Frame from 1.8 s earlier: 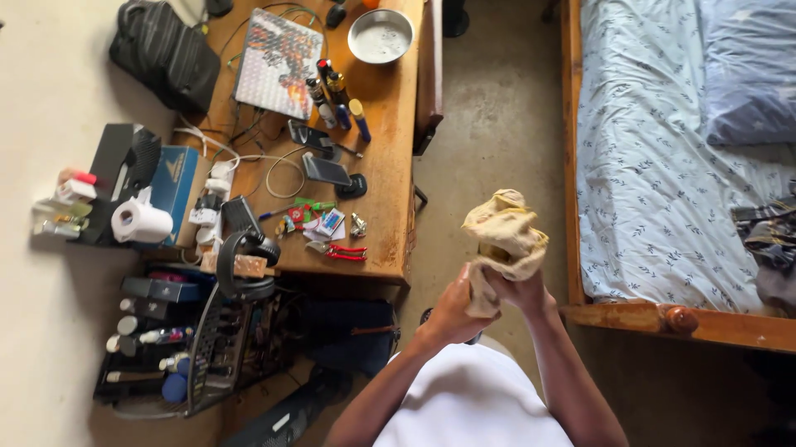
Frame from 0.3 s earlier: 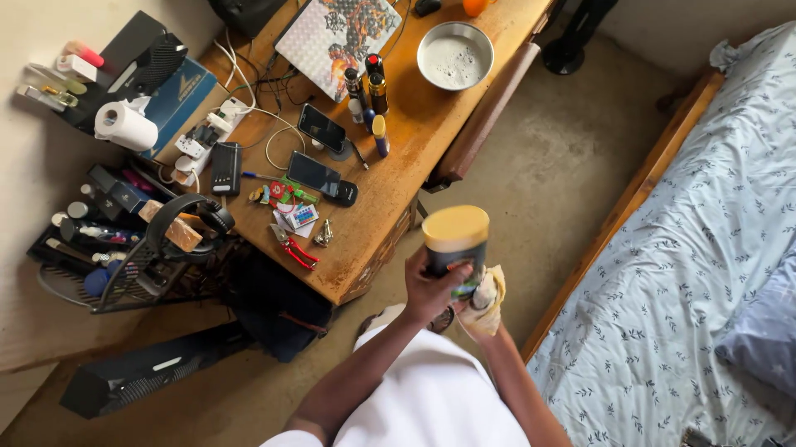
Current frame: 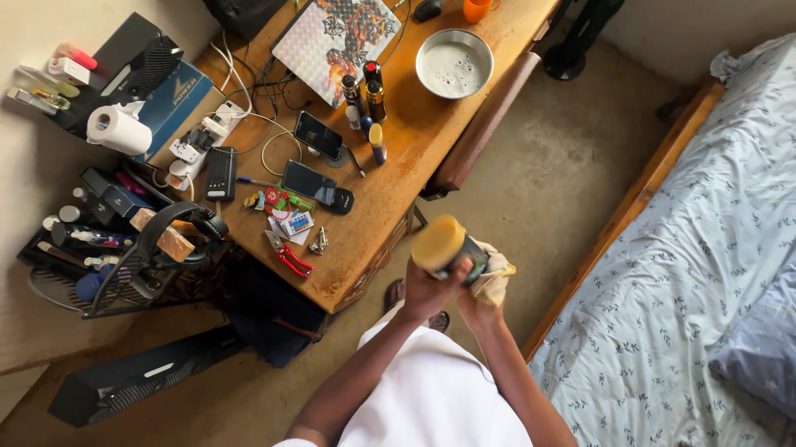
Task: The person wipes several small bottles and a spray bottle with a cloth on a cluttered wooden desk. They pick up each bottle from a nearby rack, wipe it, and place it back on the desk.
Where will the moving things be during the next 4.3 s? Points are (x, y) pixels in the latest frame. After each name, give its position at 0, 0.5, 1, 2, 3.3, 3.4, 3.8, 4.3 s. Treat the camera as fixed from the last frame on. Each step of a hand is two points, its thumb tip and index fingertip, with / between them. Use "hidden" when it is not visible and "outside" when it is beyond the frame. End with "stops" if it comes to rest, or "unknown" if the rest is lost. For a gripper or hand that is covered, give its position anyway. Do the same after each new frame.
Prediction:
beige cleaning cloth: (493, 273) (478, 199) (480, 164) (477, 155) (452, 191) (467, 177) (411, 216) (317, 335)
dark lotion bottle with wide gold cap: (448, 252) (440, 191) (419, 119) (394, 100) stops
left hand: (463, 263)/(453, 241) (454, 176)/(447, 152) (423, 97)/(409, 83) (402, 86)/(373, 72) (393, 166)/(382, 154) (396, 181)/(386, 171) (439, 245)/(422, 217) (351, 395)/(329, 365)
right hand: (491, 260)/(477, 249) (476, 192)/(468, 185) (488, 156)/(477, 153) (482, 153)/(471, 152) (470, 186)/(462, 177) (466, 168)/(454, 165) (418, 224)/(406, 200) (307, 315)/(287, 330)

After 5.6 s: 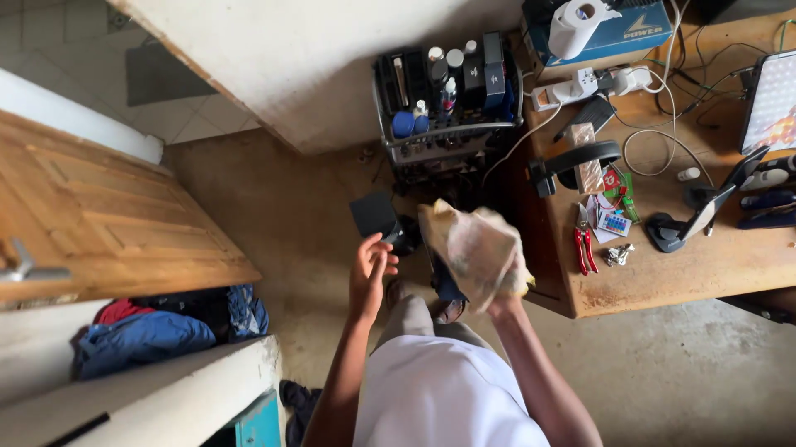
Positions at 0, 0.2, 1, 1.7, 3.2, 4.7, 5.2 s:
beige cleaning cloth: (476, 253) (501, 248) (459, 265) (448, 269) outside outside outside
small Vaseline jar with blue lid: (422, 124) (422, 124) (420, 122) (418, 120) outside outside outside
left hand: (384, 253)/(383, 236) (406, 196)/(398, 181) (424, 148)/(424, 145) (413, 122)/(421, 112) outside outside outside
right hand: (508, 239)/(475, 229) (525, 244)/(495, 225) (482, 265)/(479, 256) (474, 267)/(461, 249) outside/(523, 441) outside outside

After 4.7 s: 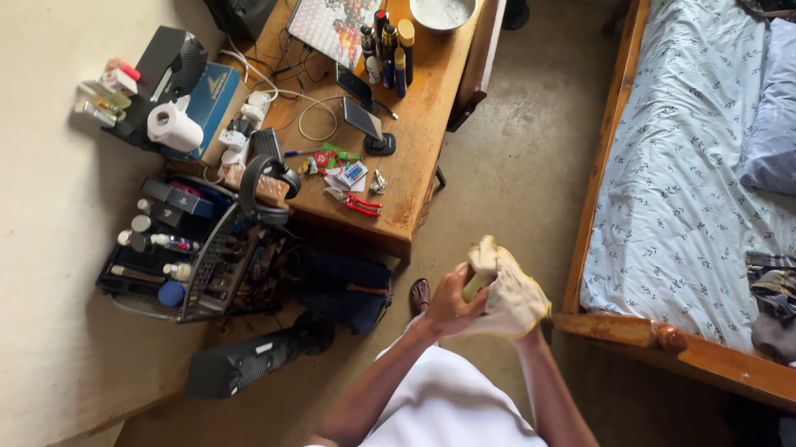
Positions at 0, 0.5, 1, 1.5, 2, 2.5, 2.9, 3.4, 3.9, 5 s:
beige cleaning cloth: (507, 292) (521, 209) (529, 131) (541, 106) (554, 92) (562, 85) (577, 88) (581, 76) (546, 88) (449, 52)
small Vaseline jar with blue lid: (474, 286) (491, 180) (505, 121) (529, 98) (538, 88) (556, 73) (560, 94) (565, 72) (532, 77) hidden
left hand: (487, 285)/(489, 270) (501, 182)/(496, 173) (519, 122)/(500, 117) (546, 119)/(511, 97) (554, 105)/(523, 92) (570, 94)/(540, 75) (554, 126)/(527, 96) (572, 100)/(540, 69) (543, 99)/(516, 77) (456, 39)/(442, 23)
right hand: (480, 294)/(486, 266) (512, 200)/(515, 175) (493, 154)/(507, 128) (532, 108)/(520, 101) (536, 99)/(523, 100) (546, 73)/(525, 78) (541, 96)/(537, 88) (567, 66)/(553, 69) (533, 68)/(510, 77) (456, 52)/(451, 45)

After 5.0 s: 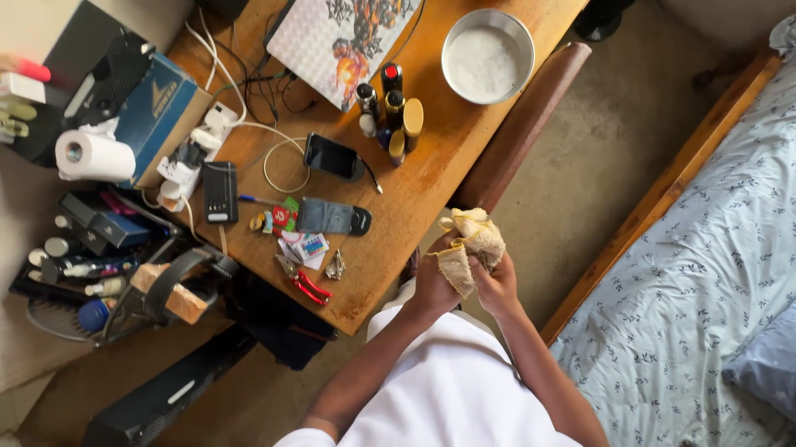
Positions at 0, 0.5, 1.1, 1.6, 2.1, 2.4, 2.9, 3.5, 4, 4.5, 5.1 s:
beige cleaning cloth: (470, 245) (491, 221) (440, 218) (494, 259) (510, 277) (492, 255) (469, 278) (431, 366) outside outside outside
small Vaseline jar with blue lid: hidden (449, 231) (431, 204) (420, 189) (411, 174) (408, 187) stops
left hand: (478, 266)/(469, 237) (467, 249)/(458, 216) (446, 241)/(444, 222) (433, 198)/(422, 180) (420, 186)/(401, 170) (441, 214)/(428, 199) (486, 308)/(482, 289) (440, 377)/(444, 361) outside outside outside
right hand: (477, 255)/(478, 233) (493, 247)/(482, 226) (438, 238)/(435, 216) (540, 254)/(518, 231) (525, 290)/(523, 262) (490, 274)/(488, 249) (491, 279)/(474, 274) (452, 386)/(437, 359) (415, 433)/(405, 421) outside outside

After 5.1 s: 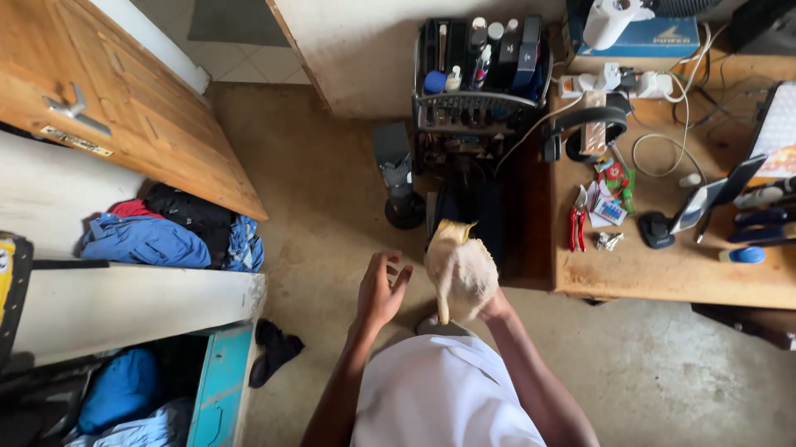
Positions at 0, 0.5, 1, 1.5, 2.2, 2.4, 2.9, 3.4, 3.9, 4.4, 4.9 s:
beige cleaning cloth: (460, 271) (485, 205) (461, 184) (429, 218) (462, 181) (485, 197) (503, 243) (488, 256) (486, 264) (452, 225) (457, 228)
large Vaseline jar with blue lid: (434, 82) (434, 82) (427, 92) (421, 98) (459, 132) (461, 152) (473, 183) (465, 210) (458, 210) (451, 173) (447, 177)
left hand: (410, 268)/(397, 253) (432, 154)/(431, 140) (437, 102)/(420, 90) (431, 104)/(414, 88) (450, 120)/(459, 103) (452, 155)/(470, 133) (475, 193)/(496, 159) (462, 229)/(479, 176) (444, 232)/(477, 186) (435, 183)/(461, 138) (448, 163)/(461, 157)
right hand: (467, 267)/(447, 255) (484, 208)/(473, 193) (457, 195)/(459, 180) (411, 224)/(413, 208) (435, 180)/(462, 174) (450, 198)/(469, 194) (446, 236)/(480, 224) (473, 243)/(495, 236) (459, 260)/(465, 260) (433, 203)/(475, 206) (426, 211)/(451, 213)

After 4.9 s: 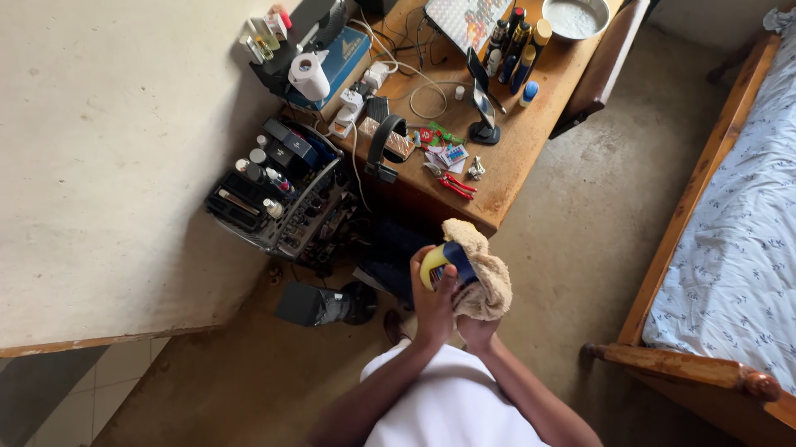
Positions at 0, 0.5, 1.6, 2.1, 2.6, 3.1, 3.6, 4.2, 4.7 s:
beige cleaning cloth: (484, 273) (491, 274) (602, 298) (669, 305) (664, 311) (695, 292) (652, 229) (652, 163) (672, 119)
large Vaseline jar with blue lid: (446, 268) (457, 277) (579, 310) (665, 332) (655, 307) (714, 292) (636, 214) (661, 148) (677, 109)
left hand: (445, 266)/(433, 249) (473, 284)/(458, 253) (595, 312)/(582, 281) (674, 338)/(655, 294) (651, 303)/(629, 279) (716, 289)/(694, 265) (636, 199)/(623, 197) (654, 169)/(665, 118) (706, 115)/(660, 95)
right hand: (456, 294)/(469, 273) (495, 291)/(489, 269) (569, 296)/(570, 273) (661, 306)/(630, 286) (631, 330)/(651, 301) (701, 282)/(674, 266) (643, 226)/(638, 208) (654, 152)/(632, 146) (672, 134)/(660, 116)

